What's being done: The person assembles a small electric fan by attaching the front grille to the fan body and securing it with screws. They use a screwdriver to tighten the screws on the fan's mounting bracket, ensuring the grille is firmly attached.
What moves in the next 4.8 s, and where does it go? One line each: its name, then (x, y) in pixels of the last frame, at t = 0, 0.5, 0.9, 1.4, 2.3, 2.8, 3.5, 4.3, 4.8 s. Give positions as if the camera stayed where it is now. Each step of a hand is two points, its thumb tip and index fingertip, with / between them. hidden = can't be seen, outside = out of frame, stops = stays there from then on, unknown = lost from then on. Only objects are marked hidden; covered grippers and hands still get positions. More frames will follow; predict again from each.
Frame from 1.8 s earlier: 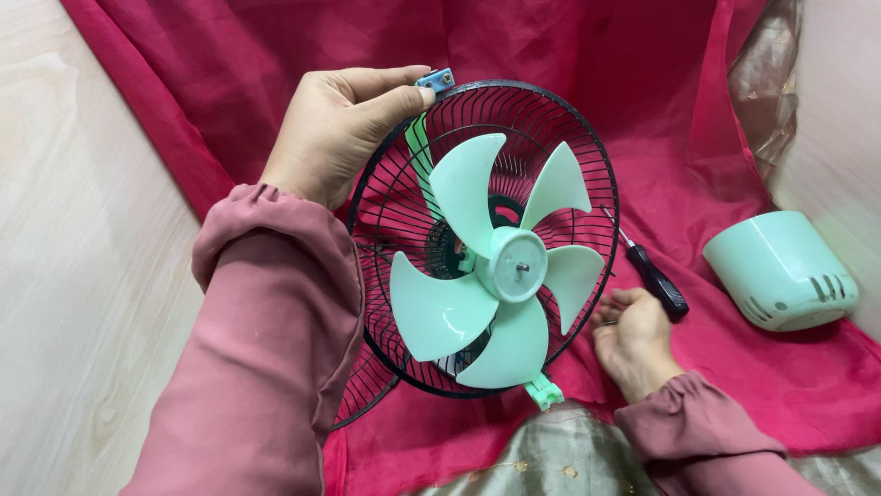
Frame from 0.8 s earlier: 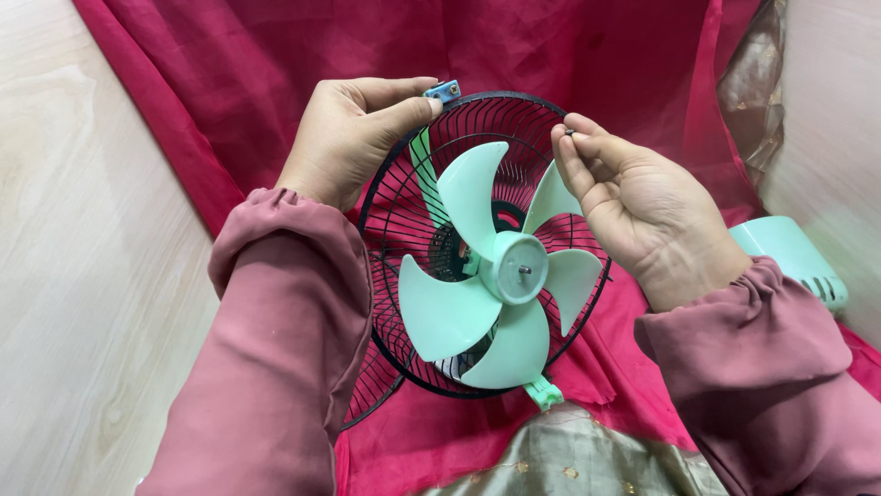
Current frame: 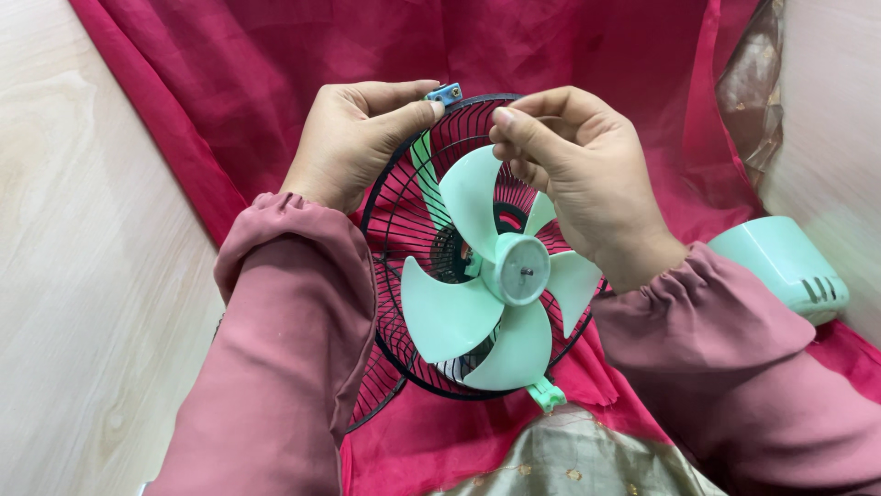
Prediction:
black-handled screwdriver: (639, 273) (639, 273) (639, 273) (639, 273) (639, 273) (639, 273) (656, 260) (682, 93) (674, 85)
small dark screw: (507, 114) (460, 96) (448, 101) (450, 100) (449, 101) (449, 101) (447, 97) hidden hidden
right hand: (515, 117)/(512, 110) (473, 97)/(458, 73) (458, 101)/(450, 99) (461, 99)/(454, 104) (455, 96)/(477, 70) (611, 102)/(607, 101) (649, 268)/(662, 265) (687, 109)/(813, 56) (669, 120)/(792, 56)

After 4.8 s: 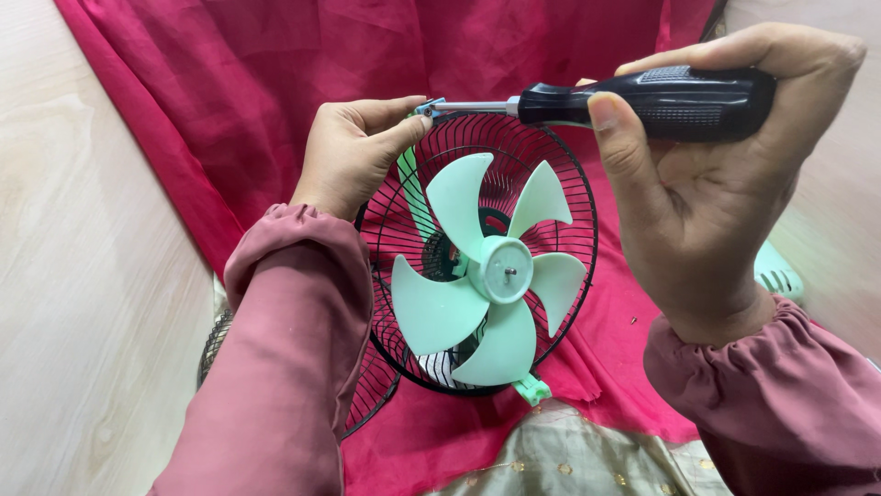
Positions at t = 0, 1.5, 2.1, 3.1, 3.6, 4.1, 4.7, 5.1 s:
black-handled screwdriver: (606, 106) (542, 89) (567, 79) (557, 83) (557, 111) (564, 111) (559, 112) (553, 110)
small blue bracket: (429, 107) (437, 106) (446, 109) stops
left hand: (427, 121)/(426, 101) (434, 121)/(435, 98) (440, 125)/(441, 101) stops
right hand: (619, 133)/(709, 82) (559, 116)/(600, 5) (597, 109)/outside (592, 120)/outside (602, 143)/(700, 31) (629, 155)/(710, 58) (631, 149)/(691, 48) (608, 139)/(673, 23)

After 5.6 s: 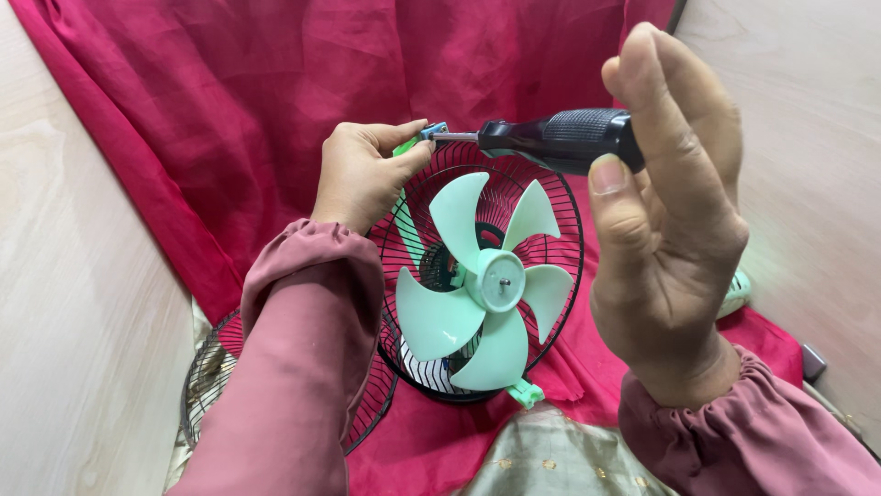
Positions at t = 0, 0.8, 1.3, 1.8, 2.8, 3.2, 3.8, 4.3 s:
black-handled screwdriver: (542, 141) (544, 139) (540, 138) (533, 131) (531, 160) (517, 154) (535, 127) (541, 122)
right hand: (579, 154)/(625, 64) (582, 164)/(626, 76) (559, 157)/(604, 66) (537, 145)/(606, 37) (560, 200)/(658, 98) (545, 188)/(602, 85) (576, 152)/(641, 72) (587, 136)/(654, 54)

